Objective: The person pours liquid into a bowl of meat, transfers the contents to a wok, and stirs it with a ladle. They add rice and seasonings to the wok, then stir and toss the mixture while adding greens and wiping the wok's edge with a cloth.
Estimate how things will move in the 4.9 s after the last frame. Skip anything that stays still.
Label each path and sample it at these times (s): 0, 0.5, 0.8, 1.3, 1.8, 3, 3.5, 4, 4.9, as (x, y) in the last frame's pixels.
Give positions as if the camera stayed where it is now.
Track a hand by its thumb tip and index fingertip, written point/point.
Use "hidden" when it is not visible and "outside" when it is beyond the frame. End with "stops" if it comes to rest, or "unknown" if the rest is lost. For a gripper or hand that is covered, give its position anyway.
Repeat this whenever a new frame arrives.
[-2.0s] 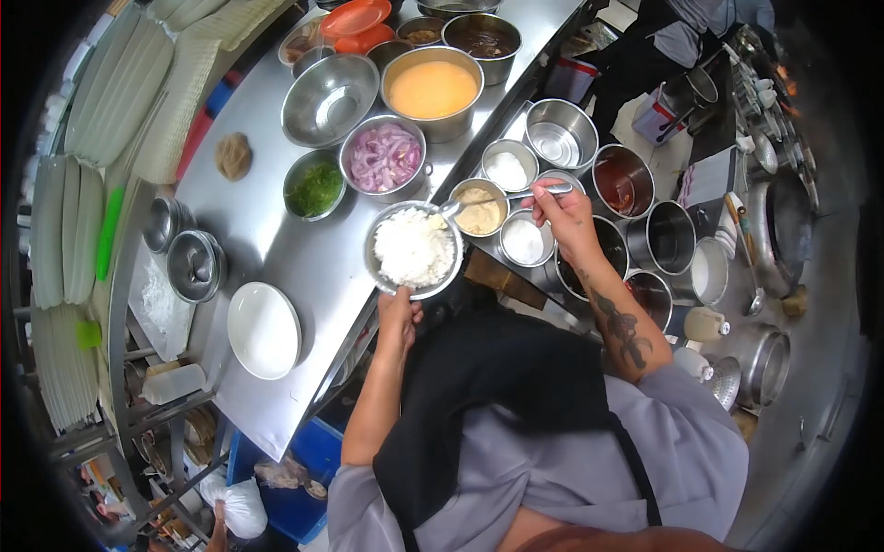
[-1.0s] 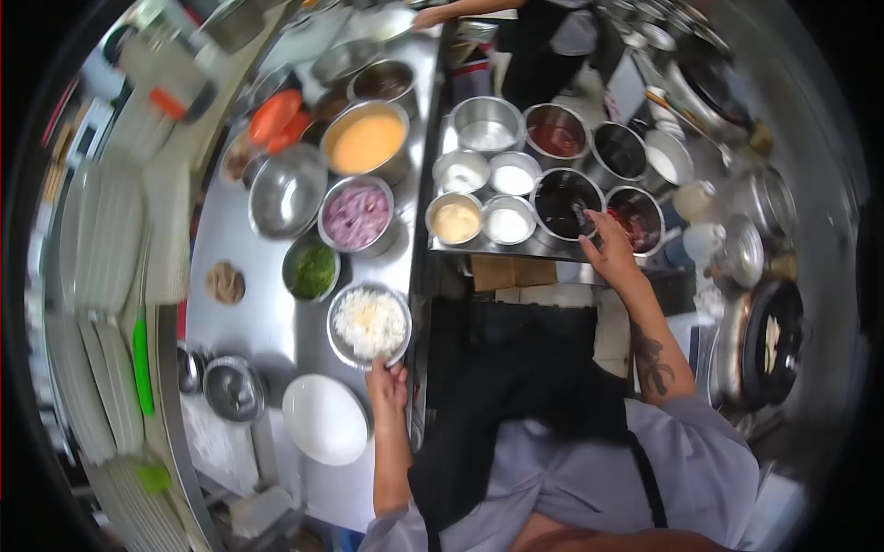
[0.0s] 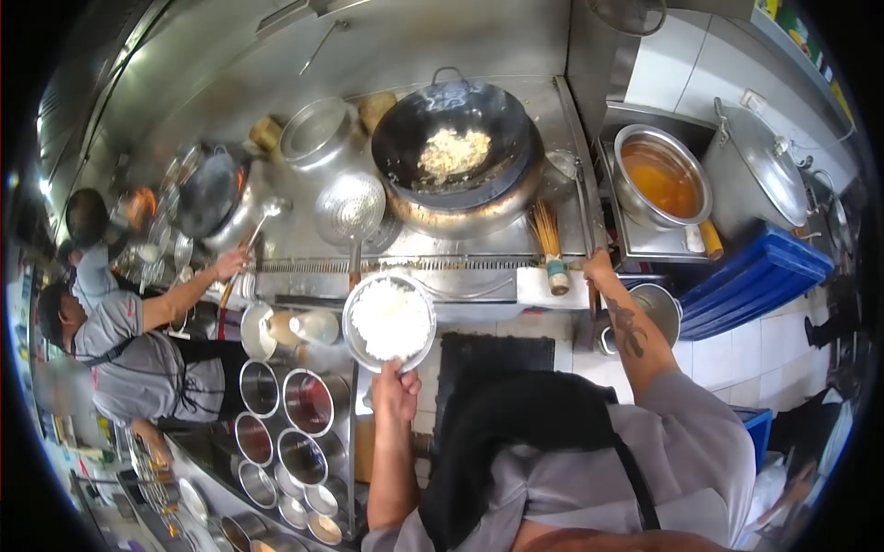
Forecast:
small steel rice bowl: (389, 322) (402, 139) (427, 102) (395, 88) (321, 146) (315, 467) outside outside hidden
long steel ladle with wooden handle: (580, 207) (570, 162) (558, 160) (485, 114) (461, 131) (497, 166) (484, 175) (485, 168) (486, 151)
left hand: (396, 361)/(397, 359) (393, 167)/(394, 170) (414, 131)/(405, 109) (394, 118)/(382, 100) (327, 177)/(322, 170) (347, 479)/(351, 474) outside outside (401, 297)/(380, 286)
right hand: (583, 259)/(590, 257) (569, 237)/(572, 234) (550, 244)/(558, 234) (495, 163)/(495, 162) (494, 182)/(499, 165) (535, 186)/(532, 186) (458, 192)/(458, 194) (501, 166)/(500, 167) (527, 191)/(525, 172)

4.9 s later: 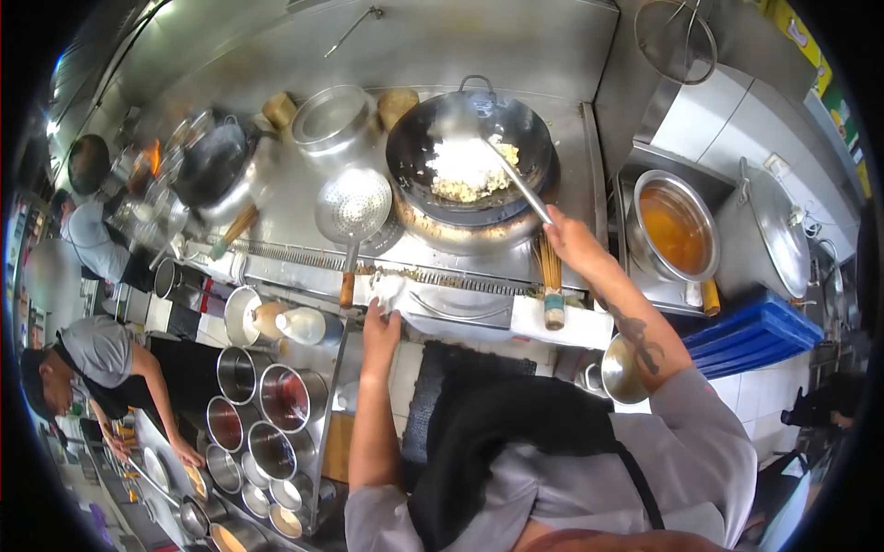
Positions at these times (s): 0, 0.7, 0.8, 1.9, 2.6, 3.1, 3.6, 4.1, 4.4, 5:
long steel ladle with wooden handle: (514, 177) (496, 163) (494, 174) (498, 202) (496, 134) (485, 155) (500, 189) (500, 169) (511, 173) (508, 143)
white cloth: (388, 290) (391, 279) (396, 262) (450, 237) (452, 217) (453, 218) (450, 245) (441, 228) (445, 237) (446, 217)
left hand: (396, 314)/(376, 299) (387, 265)/(391, 256) (394, 241)/(402, 240) (450, 211)/(456, 213) (448, 201)/(453, 206) (454, 202)/(457, 205) (453, 214)/(461, 216) (446, 219)/(455, 222) (448, 220)/(456, 224) (450, 200)/(453, 203)
right hand: (549, 226)/(550, 205) (520, 208)/(526, 191) (519, 209)/(525, 198) (541, 244)/(544, 228) (534, 203)/(536, 184) (503, 199)/(507, 189) (552, 223)/(547, 204) (563, 210)/(559, 188) (561, 215)/(559, 200) (527, 178)/(533, 173)

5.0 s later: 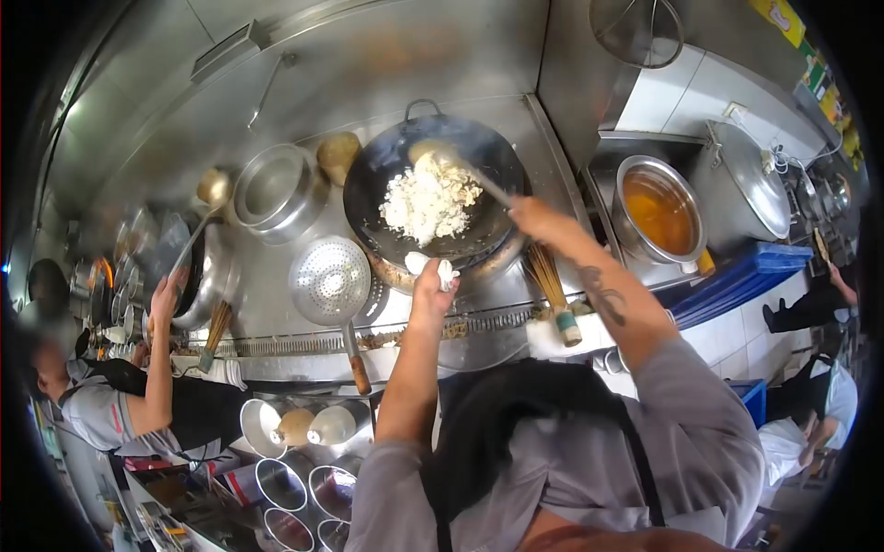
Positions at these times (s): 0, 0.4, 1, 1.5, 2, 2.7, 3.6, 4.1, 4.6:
long steel ladle with wooden handle: (483, 181) (505, 202) (507, 224) (489, 247) (487, 216) (425, 154) (422, 132) (419, 143) (427, 158)
large black wok: (435, 193) (440, 207) (442, 213) (439, 210) (435, 193) stops
white cloth: (431, 266) (445, 282) (455, 314) (429, 286) (424, 268) (407, 367) (447, 520) (435, 485) (444, 502)
left hand: (436, 257)/(440, 258) (446, 266)/(453, 267) (454, 300)/(465, 301) (432, 280)/(445, 280) (430, 259)/(435, 261) (421, 367)/(414, 357) (442, 475)/(433, 475) (448, 482)/(441, 481) (465, 499)/(457, 499)
right hand: (516, 216)/(517, 205) (568, 230)/(558, 214) (567, 255)/(559, 236) (558, 277)/(547, 256) (531, 270)/(523, 252) (414, 78)/(427, 91) (389, 80)/(404, 86) (401, 86)/(414, 95) (406, 90)/(421, 101)

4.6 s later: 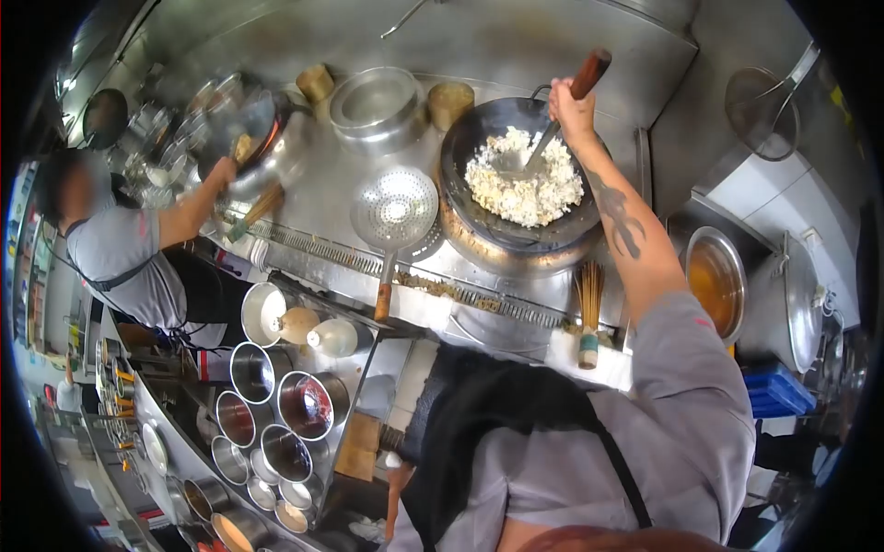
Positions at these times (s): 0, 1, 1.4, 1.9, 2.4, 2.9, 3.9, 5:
long steel ladle with wooden handle: (548, 134) (583, 136) (610, 154) (605, 123) (589, 116) (555, 115) (582, 138) (551, 150)
white cloth: (392, 460) (390, 429) (395, 426) (401, 433) (405, 431) (432, 310) (496, 235) (487, 259)
left hand: (413, 466)/(405, 463) (401, 443)/(398, 437) (403, 444)/(401, 438) (412, 442)/(409, 435) (417, 431)/(413, 424) (415, 293)/(440, 295) (507, 224)/(512, 231) (502, 269)/(506, 268)
right hand: (556, 67)/(564, 83) (582, 77)/(589, 92) (628, 88)/(631, 101) (637, 75)/(636, 84) (602, 56)/(604, 66) (553, 56)/(557, 67) (582, 77)/(591, 91) (567, 68)/(567, 82)

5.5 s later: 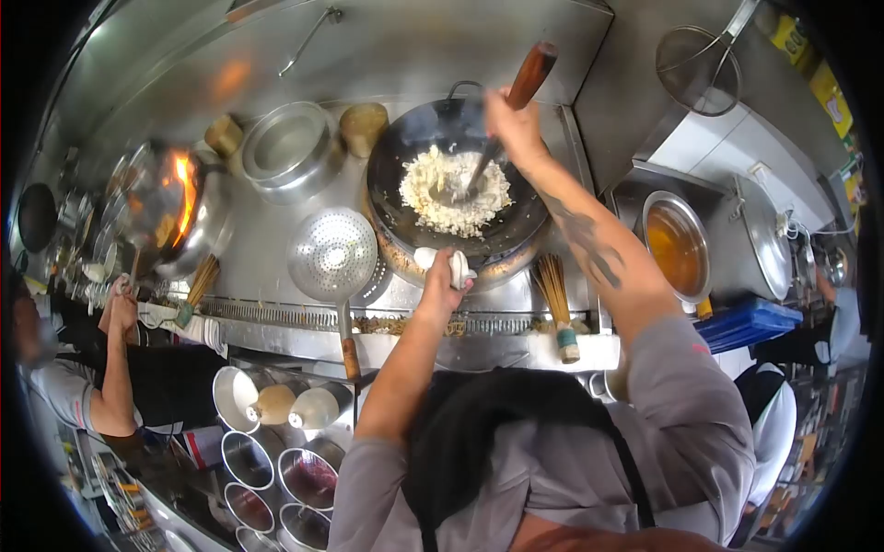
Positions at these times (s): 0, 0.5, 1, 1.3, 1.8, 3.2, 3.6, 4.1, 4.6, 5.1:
long steel ladle with wooden handle: (490, 149) (499, 110) (476, 128) (464, 159) (500, 157) (486, 151) (468, 144) (486, 158) (518, 131) (510, 158)
large black wok: (459, 182) (467, 181) (467, 181) (460, 185) (463, 198) (458, 188) (455, 183) (458, 194) (480, 233) (476, 211)
white cloth: (443, 264) (422, 426) (435, 339) (453, 267) (452, 273) (444, 260) (447, 260) (453, 268) (463, 353) (457, 314)
left hand: (451, 250)/(456, 255) (425, 416)/(423, 411) (404, 320)/(439, 320) (440, 247)/(461, 255) (459, 264)/(467, 268) (452, 252)/(456, 254) (453, 248)/(457, 253) (463, 264)/(469, 267) (469, 326)/(477, 330) (462, 306)/(471, 309)
right hand: (505, 67)/(510, 84) (482, 43)/(487, 61) (450, 66)/(459, 82) (421, 109)/(438, 125) (497, 94)/(505, 111) (496, 75)/(504, 96) (435, 90)/(447, 106) (459, 91)/(473, 104) (515, 44)/(523, 64) (511, 78)/(514, 93)

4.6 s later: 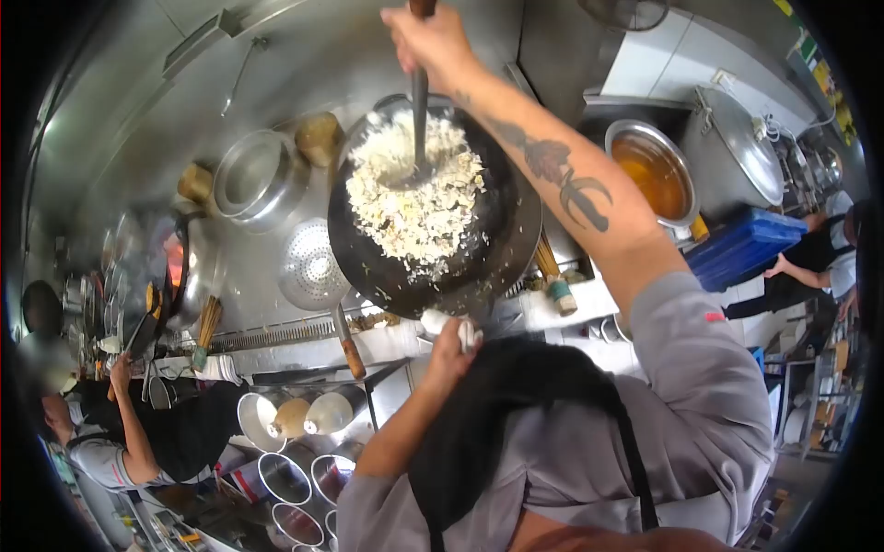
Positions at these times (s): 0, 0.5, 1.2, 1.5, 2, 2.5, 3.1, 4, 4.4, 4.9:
long steel ladle with wooden handle: (420, 99) (428, 127) (389, 108) (380, 115) (413, 105) (413, 98) (427, 65) (395, 120) (396, 132) (422, 131)
large black wok: (434, 207) (423, 188) (393, 161) (391, 165) (398, 184) (423, 188) (411, 181) (395, 167) (399, 168) (417, 183)
white cloth: (450, 327) (435, 291) (416, 243) (415, 243) (435, 275) (435, 285) (424, 278) (418, 242) (418, 242) (436, 275)
left hand: (451, 299)/(459, 301) (438, 282)/(447, 282) (421, 231)/(423, 234) (422, 231)/(423, 235) (437, 257)/(446, 258) (444, 283)/(450, 283) (430, 270)/(438, 271) (426, 230)/(429, 233) (424, 228)/(430, 230) (438, 271)/(449, 271)
right hand: (391, 21)/(405, 36) (405, 53)/(414, 66) (377, 49)/(391, 64) (358, 66)/(368, 77) (385, 36)/(402, 48) (378, 4)/(394, 13) outside (359, 72)/(370, 82) (351, 83)/(368, 92) (398, 39)/(407, 53)

